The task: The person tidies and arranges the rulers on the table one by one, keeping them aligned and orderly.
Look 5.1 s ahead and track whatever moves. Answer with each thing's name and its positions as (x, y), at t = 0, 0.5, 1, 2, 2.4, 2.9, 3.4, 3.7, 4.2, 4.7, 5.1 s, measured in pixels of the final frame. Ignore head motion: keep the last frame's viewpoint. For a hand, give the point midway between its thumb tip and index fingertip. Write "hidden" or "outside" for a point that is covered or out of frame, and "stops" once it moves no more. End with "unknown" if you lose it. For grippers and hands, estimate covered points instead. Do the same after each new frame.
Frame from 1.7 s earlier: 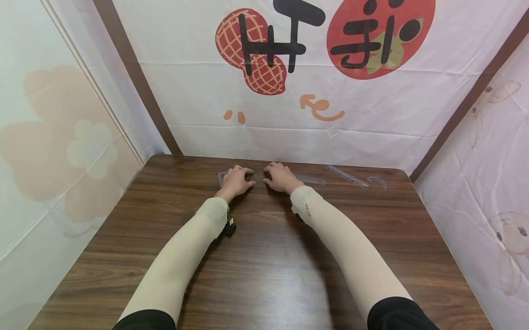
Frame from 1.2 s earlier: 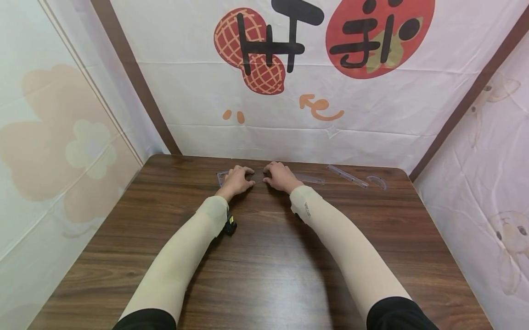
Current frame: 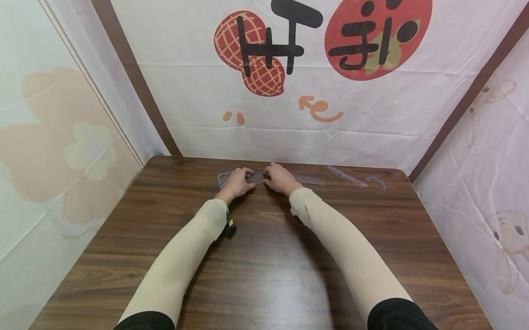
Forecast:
clear colorless protractor: (257, 178) (257, 178) (258, 180) (256, 189) (254, 194) (246, 202) (237, 212) (232, 218) (225, 225) (222, 227) (221, 229)
left hand: (244, 178) (244, 178) (244, 180) (241, 188) (239, 194) (229, 201) (219, 211) (214, 216) (207, 224) (202, 228) (202, 229)
right hand: (252, 178) (253, 180) (254, 181) (255, 190) (252, 196) (244, 204) (236, 214) (231, 218) (224, 227) (220, 229) (219, 231)

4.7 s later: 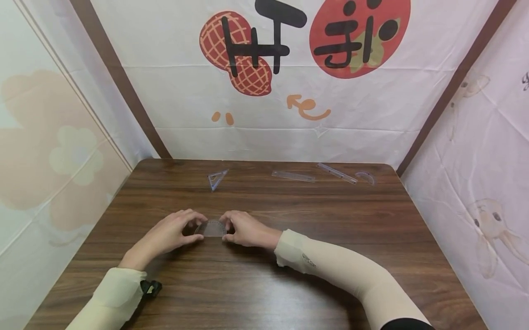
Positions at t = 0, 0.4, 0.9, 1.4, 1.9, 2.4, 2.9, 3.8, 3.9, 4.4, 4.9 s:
clear colorless protractor: (213, 228) (213, 230) (213, 232) (213, 235) (212, 237) (211, 240) stops
left hand: (194, 229) (194, 231) (195, 231) (194, 234) (193, 237) (192, 239) (192, 240) (191, 240) (191, 240) (193, 239) (197, 233)
right hand: (211, 230) (210, 232) (211, 232) (210, 236) (210, 239) (209, 241) (209, 241) (209, 242) (209, 242) (209, 241) (211, 237)

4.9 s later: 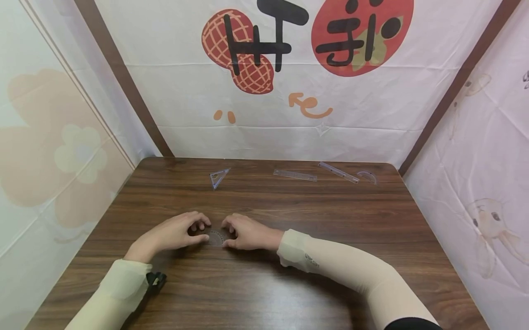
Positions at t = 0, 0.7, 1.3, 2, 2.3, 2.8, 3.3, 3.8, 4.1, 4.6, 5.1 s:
left hand: (198, 231) (228, 210) (260, 200) (290, 190) (300, 186) (316, 180) (327, 178) (333, 178) (333, 177) (336, 178) (339, 179)
right hand: (212, 235) (244, 216) (277, 204) (313, 195) (322, 192) (335, 184) (351, 179) (359, 176) stops

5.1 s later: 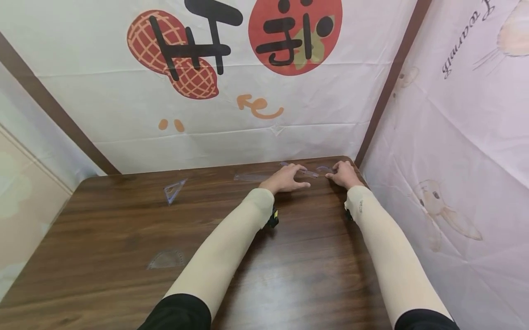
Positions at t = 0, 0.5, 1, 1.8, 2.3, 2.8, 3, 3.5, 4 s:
blue-tinted transparent protractor: (326, 171) (326, 173) (326, 172) (315, 173) (302, 172) (295, 173) (293, 173) (285, 174) (277, 176)
left hand: (297, 177) (302, 179) (300, 179) (293, 176) (287, 171) (282, 172) (281, 173) (273, 173) (265, 174)
right hand: (320, 172) (320, 173) (320, 173) (311, 173) (299, 172) (291, 174) (288, 175) (280, 175) (273, 177)

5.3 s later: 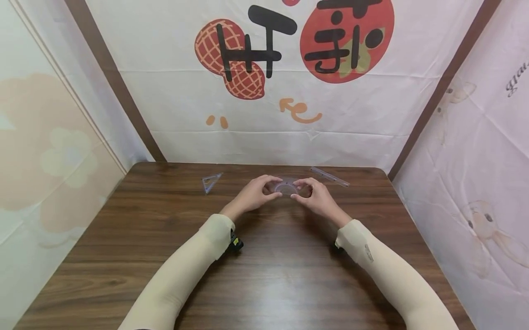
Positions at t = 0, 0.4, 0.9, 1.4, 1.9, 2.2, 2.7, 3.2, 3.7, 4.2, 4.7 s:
blue-tinted transparent protractor: (286, 188) (278, 197) (268, 207) (260, 218) (255, 227) (249, 231) (244, 237) (240, 241) stops
left hand: (272, 188) (263, 196) (253, 207) (245, 218) (238, 226) (233, 231) (227, 236) (223, 240) stops
right hand: (282, 191) (274, 199) (266, 210) (260, 220) (254, 228) (248, 232) (242, 238) (239, 242) stops

